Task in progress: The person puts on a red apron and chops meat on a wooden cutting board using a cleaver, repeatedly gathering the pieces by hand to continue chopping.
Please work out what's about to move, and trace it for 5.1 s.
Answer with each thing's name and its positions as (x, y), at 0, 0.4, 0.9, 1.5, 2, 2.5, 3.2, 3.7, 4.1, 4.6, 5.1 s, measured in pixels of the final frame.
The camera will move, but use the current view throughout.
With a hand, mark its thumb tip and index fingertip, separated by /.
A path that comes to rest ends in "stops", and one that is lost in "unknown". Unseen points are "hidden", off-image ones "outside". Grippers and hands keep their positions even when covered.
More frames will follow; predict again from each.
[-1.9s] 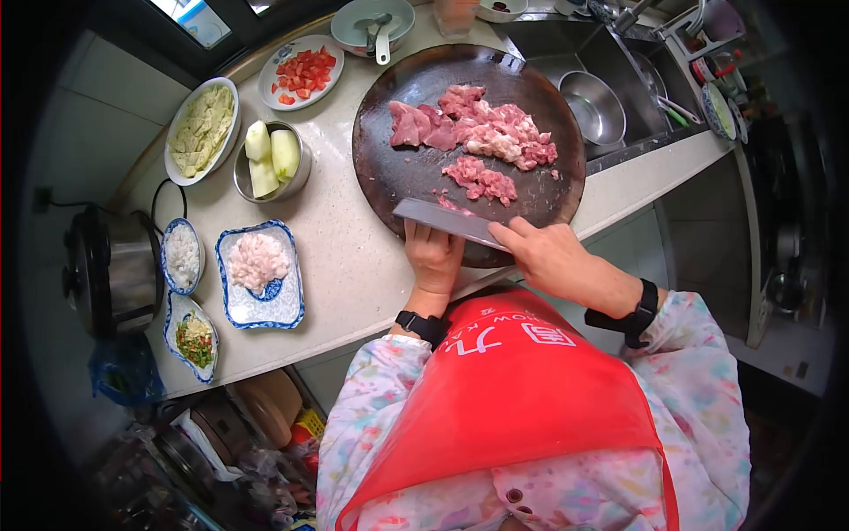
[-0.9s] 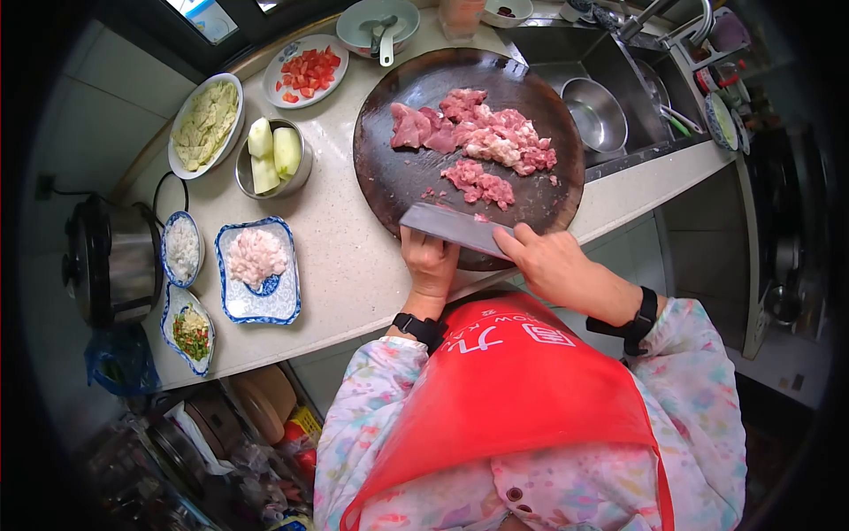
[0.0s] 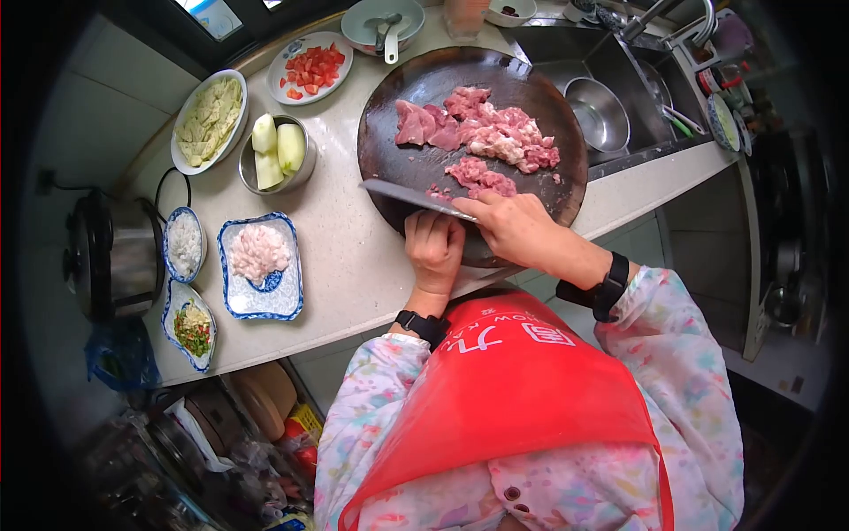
steel cleaver: (417, 199) (432, 213) (456, 220) (437, 223) (408, 209) (433, 214) (408, 203) (451, 222) (422, 203) (435, 210) (435, 220)
right hand: (485, 228)/(459, 204) (503, 242)/(476, 212) (516, 248)/(490, 221) (509, 251)/(484, 222) (481, 234)/(462, 211) (507, 242)/(485, 219) (479, 225)/(467, 212) (524, 253)/(507, 231) (491, 226)/(475, 208) (506, 233)/(495, 221) (513, 244)/(504, 228)

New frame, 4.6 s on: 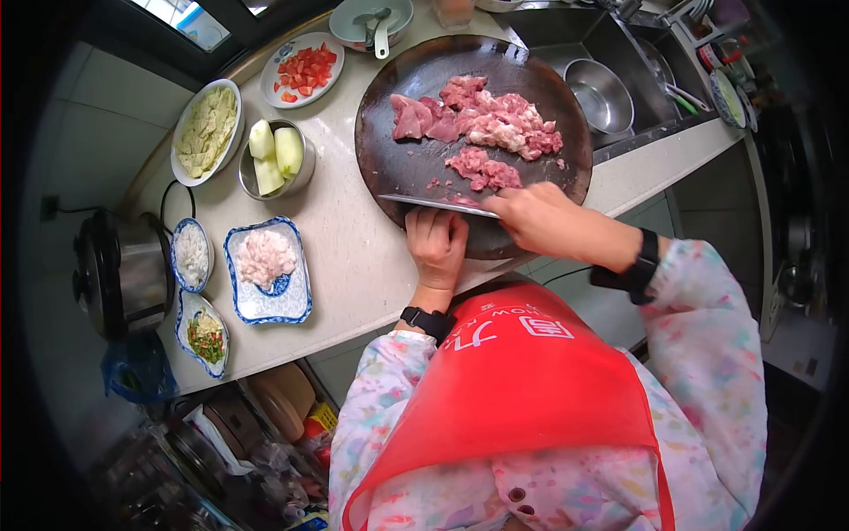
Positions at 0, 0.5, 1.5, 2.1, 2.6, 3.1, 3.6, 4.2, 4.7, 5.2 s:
steel cleaver: (436, 204) (437, 215) (445, 218) (442, 205) (457, 161) (471, 163) (469, 171) (464, 226) (397, 204) (442, 217)
left hand: (451, 218)/(450, 209) (454, 222)/(449, 213) (454, 219)/(453, 207) (454, 220)/(454, 208) (436, 234)/(418, 213) (432, 218)/(430, 213) (448, 215)/(440, 208) (455, 218)/(448, 206) (448, 218)/(442, 205) (447, 217)/(444, 206)
right hand: (511, 224)/(499, 212) (518, 235)/(508, 219) (522, 238)/(512, 225) (508, 225)/(506, 215) (502, 200)/(506, 184) (519, 200)/(524, 186) (520, 216)/(522, 204) (533, 262)/(528, 248) (469, 233)/(466, 222) (515, 254)/(503, 238)

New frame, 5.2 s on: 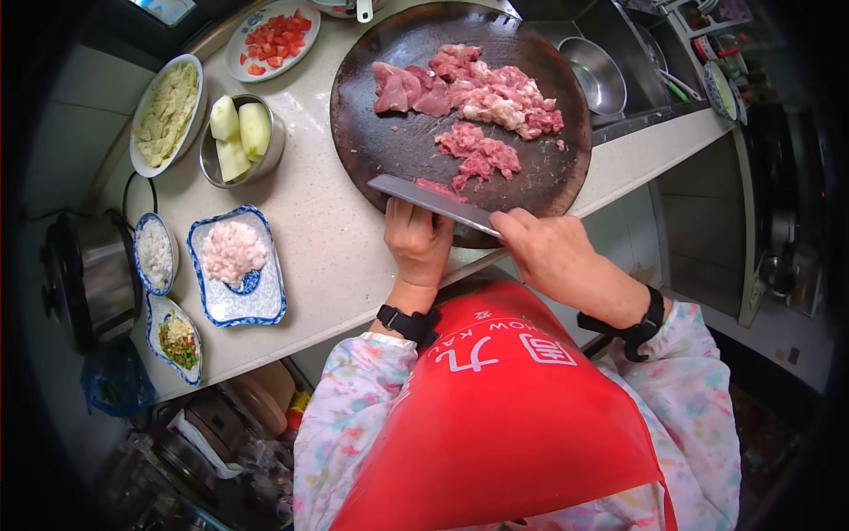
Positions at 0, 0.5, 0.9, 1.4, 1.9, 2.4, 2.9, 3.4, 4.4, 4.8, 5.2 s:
steel cleaver: (434, 203) (379, 188) (423, 198) (373, 182) (431, 194) (447, 183) (457, 159) (468, 200) (443, 192) (447, 190) (445, 164)
small chunk of raw meat: hidden hidden hidden hidden hidden (433, 201) (459, 193) hidden hidden hidden (451, 191)
left hand: (437, 202)/(435, 189) (438, 202)/(431, 187) (432, 200)/(430, 193) (433, 197)/(429, 190) (429, 204)/(429, 200) (433, 207)/(431, 204) (459, 194)/(456, 194) (460, 192)/(450, 178) (452, 197)/(452, 193) stops
right hand: (517, 245)/(505, 228) (466, 219)/(459, 206) (503, 237)/(491, 217) (458, 209)/(452, 194) (501, 229)/(497, 218) (511, 216)/(511, 199) (528, 197)/(524, 183) (551, 222)/(539, 200) (527, 209)/(536, 197) (533, 203)/(537, 193) (521, 187)/(529, 175)

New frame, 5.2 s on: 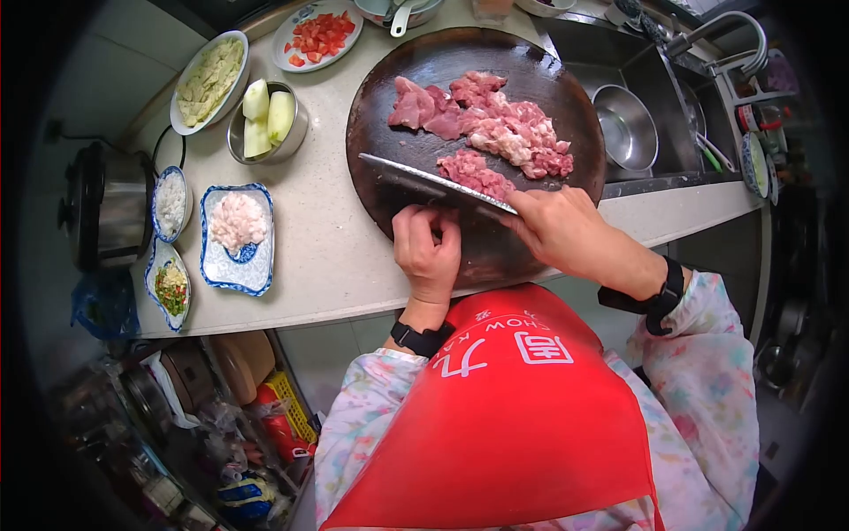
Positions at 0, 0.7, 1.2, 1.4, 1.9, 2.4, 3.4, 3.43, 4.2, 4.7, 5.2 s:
steel cleaver: (435, 186) (382, 190) (428, 211) (463, 224) (448, 191) (421, 208) (424, 184) (427, 189) (421, 198) (454, 187) (450, 223)
left hand: (441, 215)/(436, 215) (443, 219)/(441, 216) (446, 223)/(446, 221) (445, 219)/(443, 217) (445, 220)/(444, 221) (443, 224)/(442, 220) (443, 221)/(442, 224) (444, 222)/(442, 224) (443, 227)/(442, 229) (457, 225)/(449, 210) (450, 227)/(450, 216)
right hand: (505, 222)/(516, 213) (468, 222)/(471, 207) (516, 250)/(518, 238) (541, 264)/(538, 250) (525, 237)/(521, 225) (517, 251)/(509, 236) (502, 229)/(497, 214) (508, 235)/(503, 219) (495, 243)/(496, 231) (518, 238)/(527, 226) (536, 260)/(533, 250)

